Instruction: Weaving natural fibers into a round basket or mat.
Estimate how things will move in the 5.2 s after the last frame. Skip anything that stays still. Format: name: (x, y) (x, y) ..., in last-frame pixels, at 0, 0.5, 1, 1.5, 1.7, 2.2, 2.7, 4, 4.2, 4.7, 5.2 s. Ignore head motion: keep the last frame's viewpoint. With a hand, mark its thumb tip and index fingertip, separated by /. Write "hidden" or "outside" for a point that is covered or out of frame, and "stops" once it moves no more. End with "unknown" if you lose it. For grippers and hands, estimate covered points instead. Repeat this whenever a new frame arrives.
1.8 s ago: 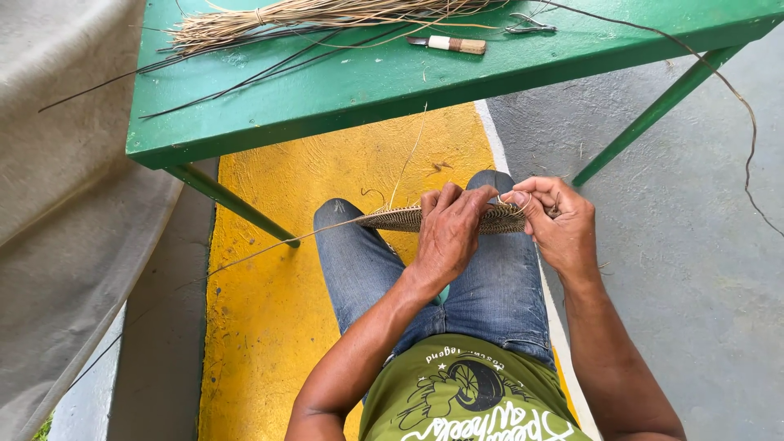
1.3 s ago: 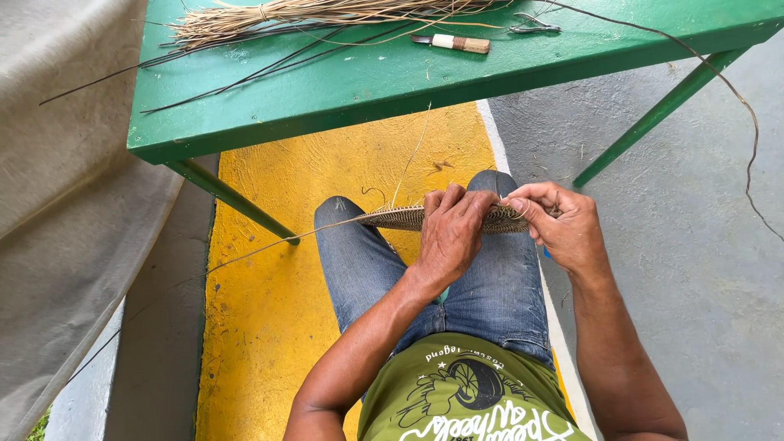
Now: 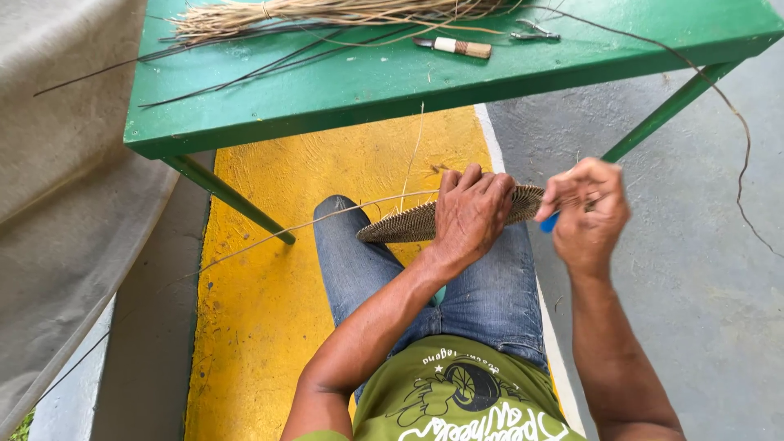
blue-handled awl: (551, 220) hidden hidden hidden hidden hidden (543, 235) hidden hidden hidden (529, 223)
short tan fiber strand: (551, 198) (540, 183) (520, 183) (524, 167) (527, 176) (525, 184) (522, 187) (518, 180) (523, 199) (506, 201) (512, 190)
left hand: (510, 196)/(508, 187) (492, 189)/(494, 180) (497, 195)/(499, 188) (513, 195)/(496, 193) (498, 197)/(500, 190) (492, 201)/(500, 191) (488, 205)/(499, 190) (495, 191)/(497, 185) (492, 193)/(494, 189) (493, 187)/(493, 183) (489, 202)/(492, 195)
right hand: (557, 178)/(567, 177) (566, 164)/(567, 162) (521, 166)/(532, 168) (527, 160)/(526, 143) (529, 164)/(526, 153) (528, 173)/(527, 165) (529, 176)/(526, 171) (504, 195)/(509, 190) (527, 191)/(536, 189) (498, 203)/(504, 191) (522, 165)/(527, 169)

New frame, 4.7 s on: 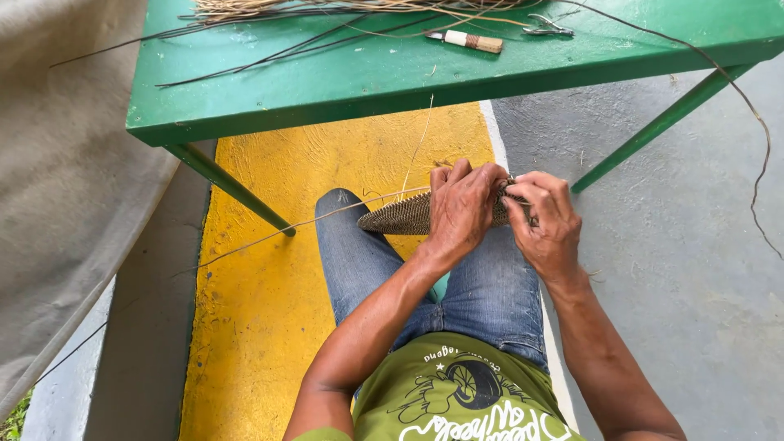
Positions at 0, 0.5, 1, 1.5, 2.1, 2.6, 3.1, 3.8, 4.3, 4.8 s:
short tan fiber strand: (514, 197) (521, 185) (521, 175) (521, 182) (522, 182) (524, 184) (519, 192) (511, 205) (517, 186) (519, 176)
left hand: (502, 183)/(502, 178) (497, 197)/(500, 190) (495, 194)/(495, 184) (495, 198)/(496, 189) (492, 203)/(501, 177) (493, 206)/(503, 178) (487, 215)/(519, 176) (492, 199)/(515, 153) (496, 203)/(501, 193) (511, 196)/(497, 193)
right hand: (506, 198)/(513, 187) (532, 160)/(537, 165) (519, 169)/(516, 160) (525, 175)/(527, 168) (530, 175)/(529, 169) (528, 177)/(526, 172) (525, 189)/(518, 182) (511, 221)/(513, 220) (526, 174)/(535, 175) (524, 166)/(518, 158)

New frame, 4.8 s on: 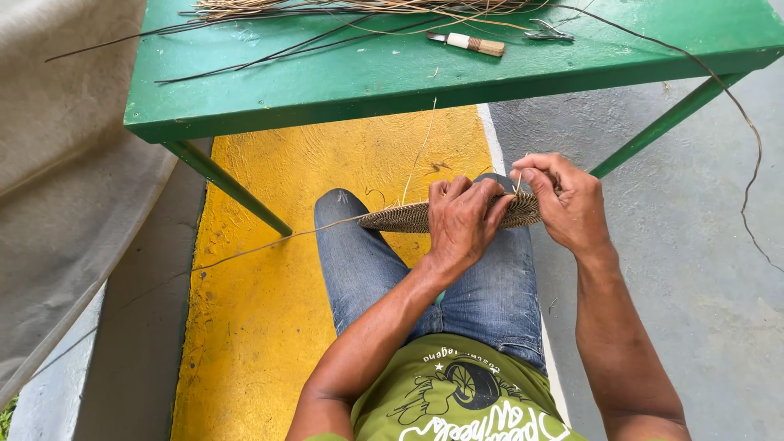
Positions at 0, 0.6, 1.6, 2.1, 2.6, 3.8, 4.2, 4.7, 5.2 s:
oval woven mat: (453, 213) (453, 213) (452, 212) (457, 210) (450, 230) (449, 236) (450, 237) (446, 229) (444, 226)
short tan fiber strand: (519, 180) (520, 189) (516, 189) (511, 210) (506, 253) (503, 269) (504, 265) (500, 259) (489, 255)
left hand: (512, 200)/(498, 197) (492, 203)/(506, 182) (491, 203)/(518, 171) (494, 198)/(508, 162) (453, 247)/(455, 232) (468, 263)/(465, 244) (476, 258)/(482, 243) (483, 261)/(490, 250) (453, 249)/(471, 234)
right hand: (525, 170)/(519, 163) (521, 183)/(517, 175) (512, 202)/(515, 193) (522, 221)/(529, 215) (515, 249)/(510, 234) (512, 264)/(516, 238) (514, 258)/(519, 244) (506, 248)/(515, 239) (503, 250)/(506, 232)

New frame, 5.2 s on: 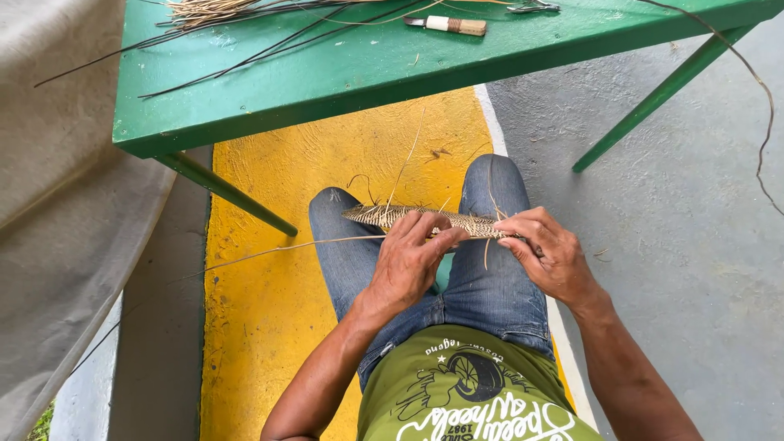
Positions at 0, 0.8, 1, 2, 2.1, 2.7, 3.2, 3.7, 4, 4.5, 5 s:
oval woven mat: (439, 224) (439, 227) (442, 221) (444, 218) (444, 215) (442, 215) (440, 217) (441, 213) (447, 200) (452, 203) (452, 206)
blue-handled awl: hidden hidden hidden hidden hidden hidden hidden hidden (494, 335) (503, 248) (490, 243)
short tan fiber strand: (486, 251) (513, 228) (515, 217) (517, 186) (512, 180) (508, 196) (499, 196) (509, 192) hidden hidden hidden
left hand: (448, 247)/(464, 231) (492, 223)/(493, 210) (498, 206)/(493, 198) (512, 203)/(492, 195) (511, 199)/(490, 192) (498, 196)/(491, 185) (498, 208)/(487, 198) (486, 201)/(491, 192) (488, 173)/(487, 169) (491, 185)/(494, 173) (490, 190)/(494, 176)
right hand: (501, 244)/(502, 226) (527, 220)/(537, 205) (522, 210)/(535, 194) (523, 181)/(519, 177) (521, 190)/(516, 184) (509, 202)/(513, 192) (507, 205)/(505, 201) (517, 179)/(520, 177) (466, 300)/(471, 290) (499, 217)/(484, 225) (498, 221)/(487, 205)

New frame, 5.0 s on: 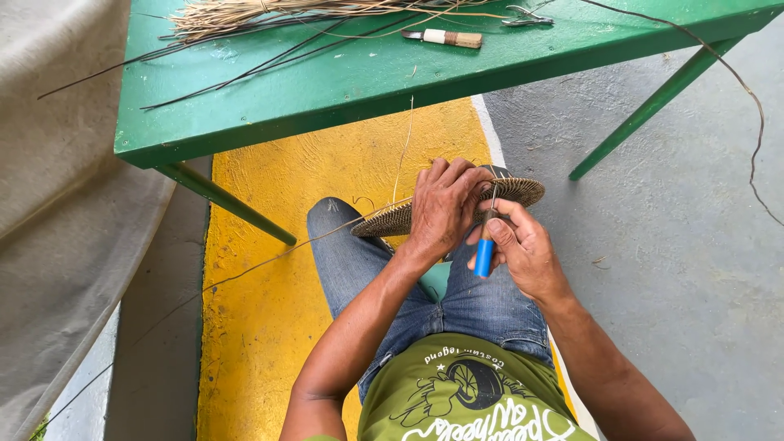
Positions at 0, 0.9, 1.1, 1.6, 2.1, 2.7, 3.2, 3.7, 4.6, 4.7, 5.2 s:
oval woven mat: (448, 207) (450, 211) (446, 226) (452, 251) (460, 258) (456, 245) stops
blue-handled awl: (486, 245) (495, 253) (486, 281) (494, 320) stops
small knife with taped wooden handle: (443, 37) (443, 37) (443, 37) (443, 37) (440, 36) (457, 41) (559, 201) (533, 208) (595, 178) (603, 181) (588, 156)
long tan fiber strand: hidden hidden (486, 179) (489, 184) (494, 185) (479, 169) (492, 138) (504, 197) (511, 184) (512, 183) (517, 172)
left hand: (486, 191)/(490, 177) (481, 207)/(495, 189) (489, 236)/(495, 219) (504, 317)/(511, 291) (514, 327)/(516, 304) (438, 169)/(431, 156) (500, 179)/(503, 180) (508, 194)/(497, 199) (474, 197)/(480, 203) (473, 190)/(472, 189) (480, 187)/(488, 192)
right hand: (494, 222)/(483, 206) (507, 224)/(487, 210) (504, 261)/(496, 263) (459, 66)/(453, 54) (462, 38)/(442, 27) (453, 53)/(460, 36) (544, 208)/(539, 200) (520, 218)/(514, 209) (577, 187)/(575, 181) (595, 189)/(591, 186) (570, 143)/(565, 152)

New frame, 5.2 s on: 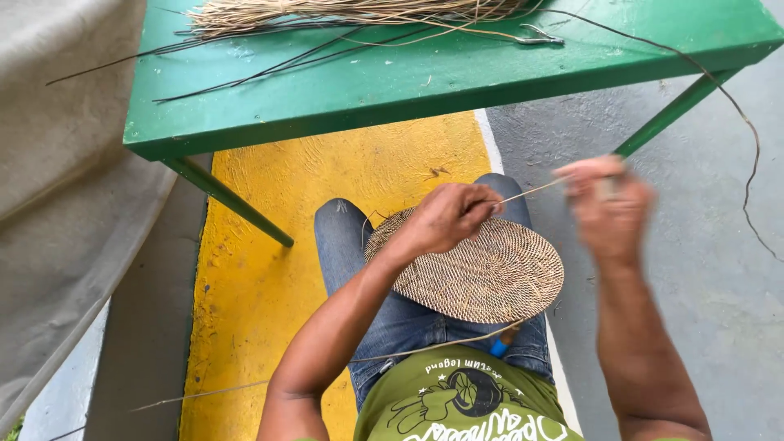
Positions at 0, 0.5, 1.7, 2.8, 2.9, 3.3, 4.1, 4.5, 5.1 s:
small knife with taped wooden handle: (608, 186) (746, 181) (540, 223) (525, 251) (525, 254) (535, 252) stops
long tan fiber strand: (529, 192) (576, 190) (451, 276) (572, 167) (578, 169) (590, 173) (604, 200) (594, 181) (597, 178)
left hand: (491, 205)/(498, 211) (465, 226)/(468, 240) (482, 224)/(490, 249) (489, 251)/(497, 266) (489, 256)/(499, 271) (493, 265)/(503, 280) stops
right hand: (583, 168)/(578, 176) (754, 146)/(731, 160) (509, 221)/(497, 197) (515, 251)/(502, 229) (517, 254)/(506, 234) (530, 255)/(522, 234) (528, 263)/(518, 243) (531, 258)/(520, 231) (528, 259)/(516, 228)

